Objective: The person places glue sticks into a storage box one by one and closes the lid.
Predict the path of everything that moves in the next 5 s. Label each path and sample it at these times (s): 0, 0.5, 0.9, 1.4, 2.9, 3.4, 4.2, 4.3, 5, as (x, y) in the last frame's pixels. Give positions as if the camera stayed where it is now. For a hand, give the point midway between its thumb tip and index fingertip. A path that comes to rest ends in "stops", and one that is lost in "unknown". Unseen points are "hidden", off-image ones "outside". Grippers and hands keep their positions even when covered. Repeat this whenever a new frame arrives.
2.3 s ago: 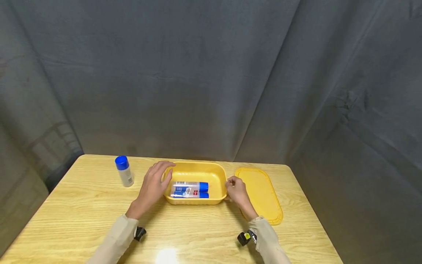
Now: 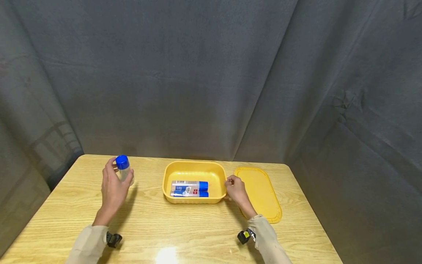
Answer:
clear glue stick with blue cap: (125, 170) (124, 170) (125, 170) (125, 170) (138, 168) (145, 167) (153, 166) (154, 167) (166, 167)
left hand: (122, 165) (122, 167) (122, 168) (122, 167) (138, 164) (144, 163) (156, 164) (158, 164) (171, 165)

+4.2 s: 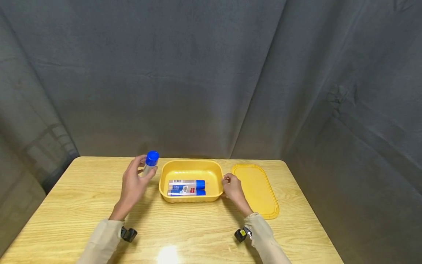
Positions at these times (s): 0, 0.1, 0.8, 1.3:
clear glue stick with blue cap: (149, 166) (150, 167) (162, 167) (170, 168)
left hand: (152, 164) (154, 164) (167, 165) (175, 166)

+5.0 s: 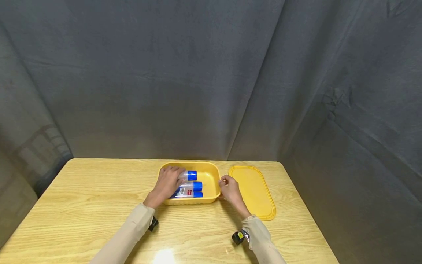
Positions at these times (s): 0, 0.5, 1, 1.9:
left hand: (186, 176) (185, 179) (184, 177) (169, 169)

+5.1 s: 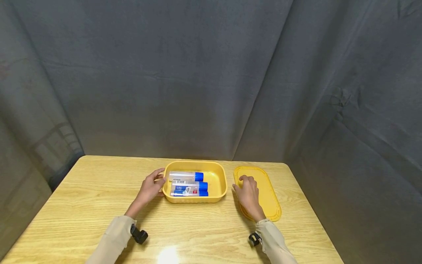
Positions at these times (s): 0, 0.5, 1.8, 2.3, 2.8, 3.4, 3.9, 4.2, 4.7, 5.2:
yellow plastic box lid: (258, 192) (258, 192) (260, 193) (261, 190) (263, 187) (264, 183) (265, 181) (263, 180) (260, 177) (258, 174)
right hand: (239, 184) (243, 191) (245, 195) (250, 187) (256, 182) (262, 175) (267, 172) (266, 166) (265, 161) (269, 156)

